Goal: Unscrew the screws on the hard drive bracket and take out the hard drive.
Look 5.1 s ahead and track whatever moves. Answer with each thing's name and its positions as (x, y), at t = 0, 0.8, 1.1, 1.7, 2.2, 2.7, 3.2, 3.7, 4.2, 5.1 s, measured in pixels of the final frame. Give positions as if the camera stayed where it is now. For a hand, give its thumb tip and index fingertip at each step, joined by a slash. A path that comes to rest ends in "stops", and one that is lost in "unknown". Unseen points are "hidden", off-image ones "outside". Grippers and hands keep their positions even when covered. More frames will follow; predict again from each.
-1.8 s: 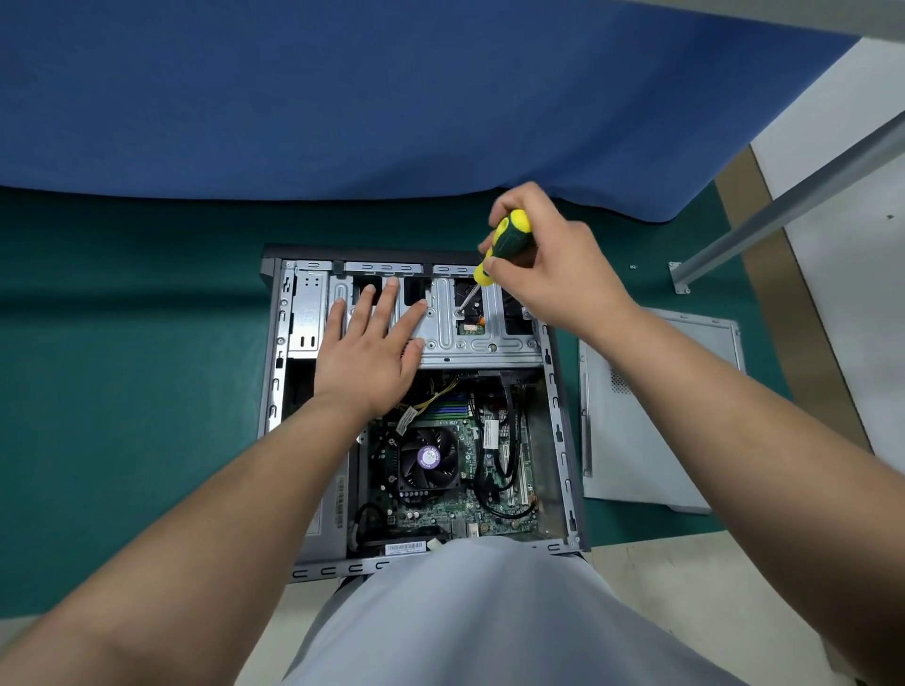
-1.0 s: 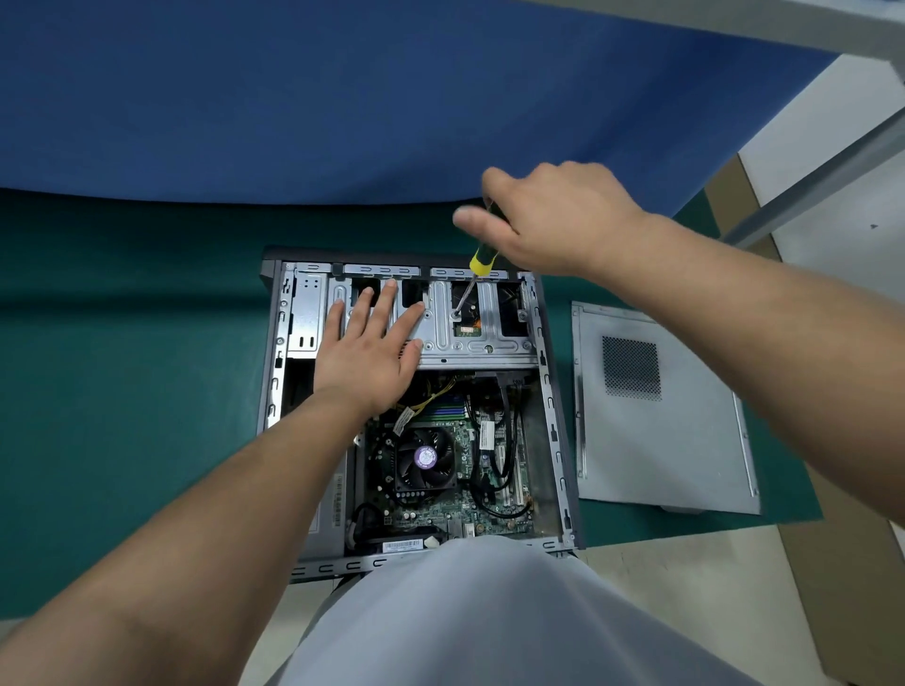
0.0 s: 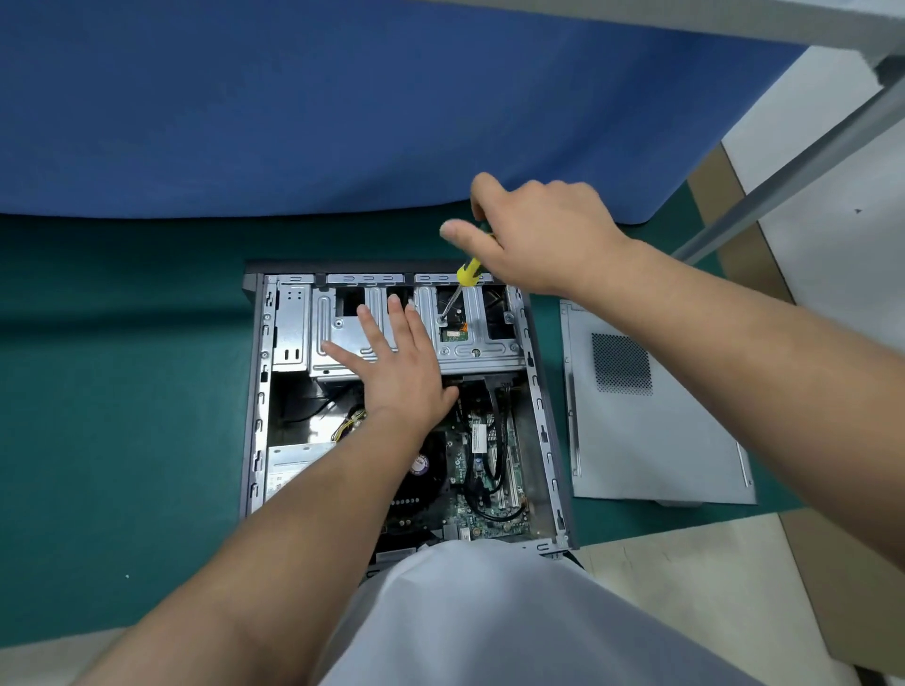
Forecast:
green and yellow screwdriver: (468, 273) (460, 274) (458, 276) (466, 274) (461, 275) (471, 273) (485, 276) (525, 223) (460, 312) (463, 303)
right hand: (457, 221)/(493, 203) (464, 254)/(464, 228) (461, 248)/(464, 224) (463, 239)/(475, 222) (468, 260)/(465, 229) (467, 242)/(487, 226) (504, 270)/(503, 248) (543, 174)/(563, 183) (453, 318)/(453, 315) (456, 303)/(455, 305)

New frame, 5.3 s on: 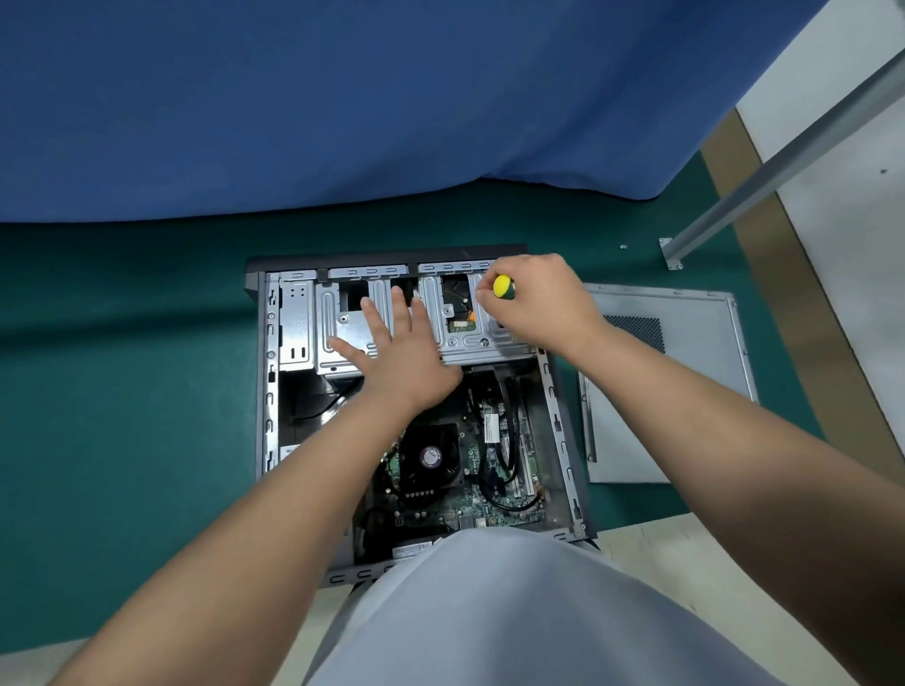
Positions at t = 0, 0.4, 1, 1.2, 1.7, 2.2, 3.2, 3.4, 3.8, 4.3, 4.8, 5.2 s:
green and yellow screwdriver: (505, 287) (560, 295) (605, 294) (619, 290) (650, 294) (677, 259) (669, 229) (668, 265) (621, 281) (604, 267) (583, 254) (580, 254)
small silver screw: hidden (508, 295) (557, 293) (574, 289) (609, 291) hidden hidden hidden hidden hidden hidden hidden
left hand: (455, 353)/(421, 296) (508, 299)/(528, 308) (562, 297)/(572, 297) (573, 293)/(584, 298) (613, 288)/(618, 297) (545, 254)/(530, 244) (528, 262)/(509, 255) (546, 259)/(527, 243) (586, 321)/(577, 334) (490, 364)/(497, 308) (477, 371)/(499, 307) (478, 371)/(498, 307)
right hand: (483, 292)/(487, 299) (517, 299)/(517, 301) (565, 296)/(569, 296) (583, 290)/(588, 291) (619, 294)/(621, 294) (662, 262)/(657, 263) (648, 219)/(653, 232) (667, 218)/(676, 211) (643, 227)/(650, 211) (618, 254)/(660, 199) (594, 248)/(625, 195) (592, 249)/(623, 196)

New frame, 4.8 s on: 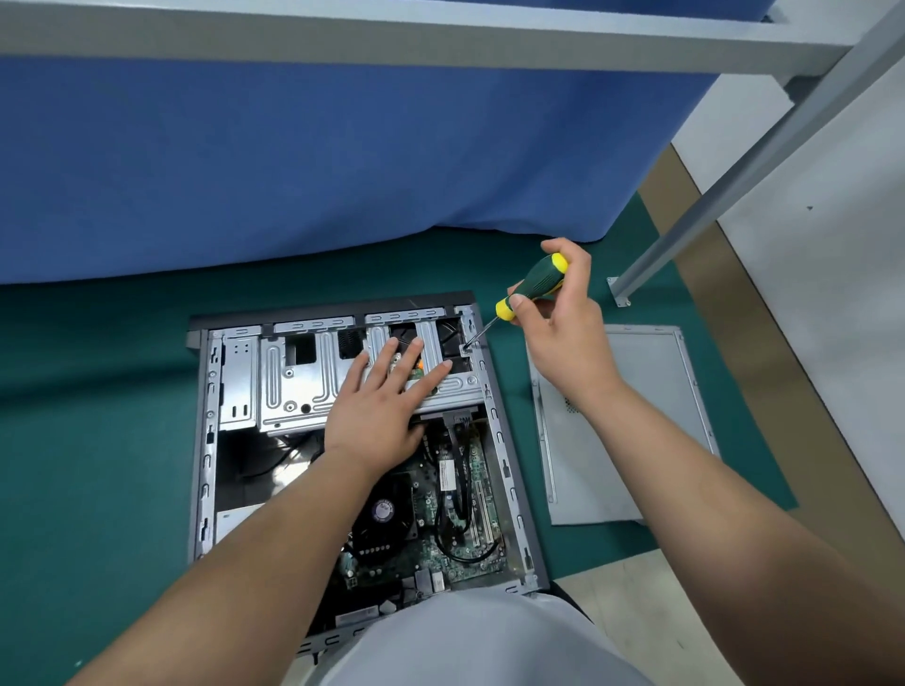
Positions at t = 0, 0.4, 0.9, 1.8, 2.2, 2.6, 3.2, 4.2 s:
green and yellow screwdriver: (511, 304) (508, 305) (498, 309) (488, 314) (479, 314) (480, 308) (480, 316) (499, 313)
left hand: (425, 419)/(442, 355) (425, 419)/(441, 355) (426, 418)/(439, 355) (444, 416)/(445, 353) (441, 418)/(444, 354) stops
right hand: (521, 298)/(544, 249) (519, 299)/(541, 250) (499, 303)/(523, 268) (483, 278)/(485, 256) (482, 287)/(495, 265) (480, 272)/(492, 248) (483, 275)/(498, 245) (500, 282)/(506, 254)

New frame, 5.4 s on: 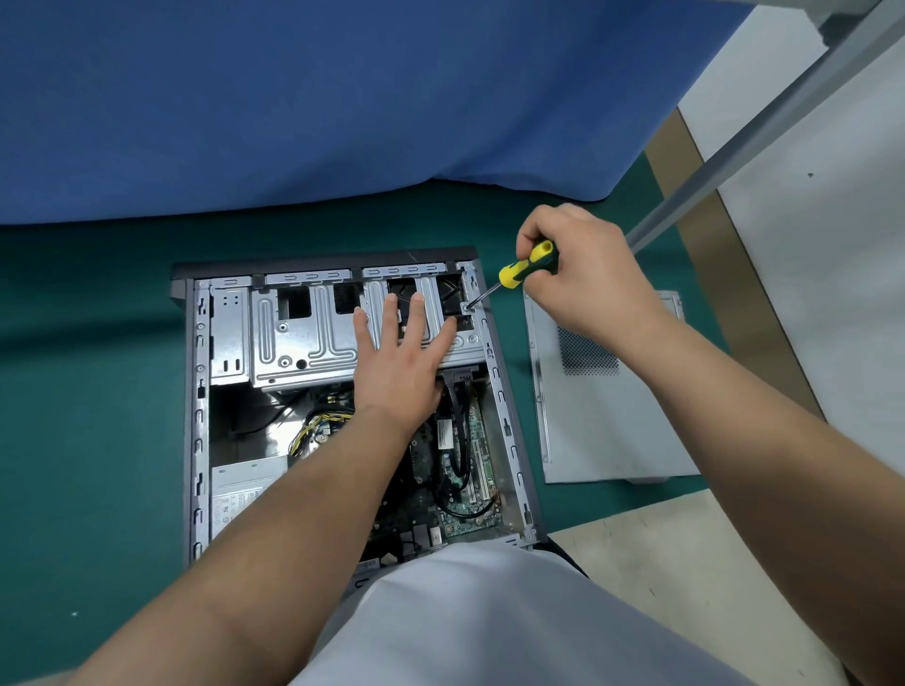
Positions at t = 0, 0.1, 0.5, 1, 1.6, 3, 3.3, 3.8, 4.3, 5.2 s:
green and yellow screwdriver: (513, 273) (516, 275) (524, 276) (547, 275) (543, 314) (622, 293) (631, 248) (595, 226) (636, 214) (555, 371)
small silver screw: (467, 307) (466, 306) (466, 305) (465, 298) (440, 315) hidden hidden hidden hidden (571, 255)
left hand: (438, 377)/(445, 311) (438, 377)/(445, 310) (438, 377)/(446, 312) (430, 360)/(429, 285) (432, 325)/(444, 320) (557, 288)/(568, 303) (514, 257)/(514, 251) (484, 261)/(478, 261) (484, 261)/(479, 262) (422, 366)/(425, 331)
right hand: (542, 276)/(525, 258) (545, 277)/(529, 261) (552, 281)/(544, 261) (580, 276)/(577, 253) (576, 313)/(578, 286) (563, 315)/(569, 312) (585, 271)/(594, 287) (585, 256)/(586, 259) (602, 226)/(607, 241) (541, 400)/(526, 392)

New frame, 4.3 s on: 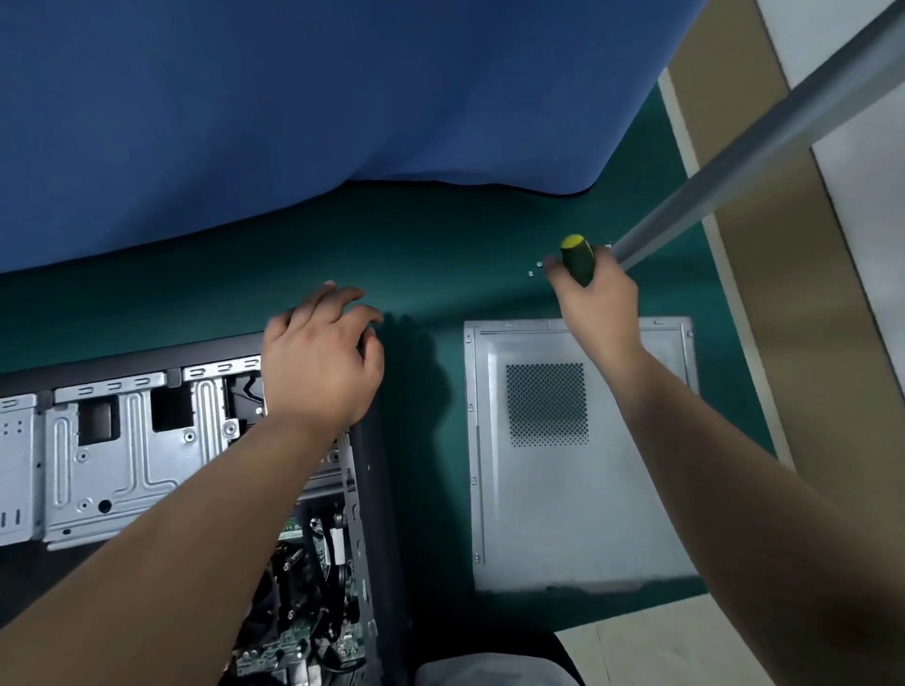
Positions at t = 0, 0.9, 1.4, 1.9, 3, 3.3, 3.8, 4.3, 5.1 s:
green and yellow screwdriver: (578, 262) (459, 462) (454, 459) (448, 466) stops
hard drive: (254, 439) (254, 439) (254, 439) (254, 439) (275, 514) (298, 519) (280, 563) (199, 651) (88, 530)
black SATA data cable: (365, 557) (365, 557) (365, 557) (365, 557) (365, 557) (365, 557) (365, 557) (332, 577) (250, 624)
left hand: (364, 333)/(372, 323) (241, 519)/(263, 453) (225, 509)/(232, 455) (229, 512)/(233, 453) (220, 550)/(221, 549) (271, 516)/(277, 515) (273, 570)/(281, 559) outside/(199, 670) (60, 599)/(27, 579)
right hand: (552, 257)/(566, 272) (457, 505)/(444, 488) (448, 520)/(445, 479) (312, 568)/(335, 551) (306, 576)/(325, 591) (315, 603)/(334, 616) (332, 660)/(353, 676) outside (175, 585)/(167, 621)

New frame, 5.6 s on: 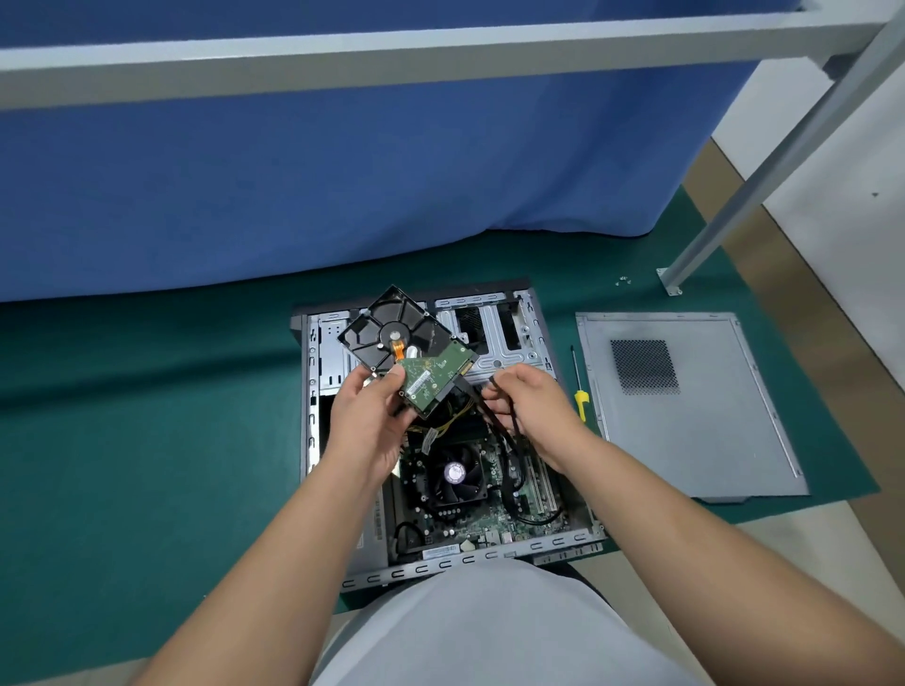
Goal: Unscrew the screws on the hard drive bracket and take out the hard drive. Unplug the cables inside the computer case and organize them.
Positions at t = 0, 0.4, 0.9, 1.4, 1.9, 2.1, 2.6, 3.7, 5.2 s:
hard drive: (406, 349) (400, 348) (405, 350) (414, 354) (387, 342) (387, 339) (421, 342) (558, 291) (584, 237)
black SATA data cable: (515, 424) (527, 448) (522, 470) (522, 470) (522, 470) (522, 470) (522, 470) (522, 470) hidden
left hand: (406, 376)/(371, 365) (399, 377)/(365, 366) (403, 374)/(376, 362) (413, 377)/(392, 367) (390, 363)/(371, 358) (391, 358)/(372, 353) (403, 342)/(409, 348) (547, 263)/(550, 285) (476, 277)/(469, 301)
right hand: (495, 377)/(487, 387) (518, 403)/(491, 403) (461, 385)/(456, 398) (465, 380)/(462, 398) (464, 404)/(462, 418) (455, 410)/(462, 388) (452, 375)/(455, 351) (547, 315)/(580, 310) (562, 252)/(592, 246)

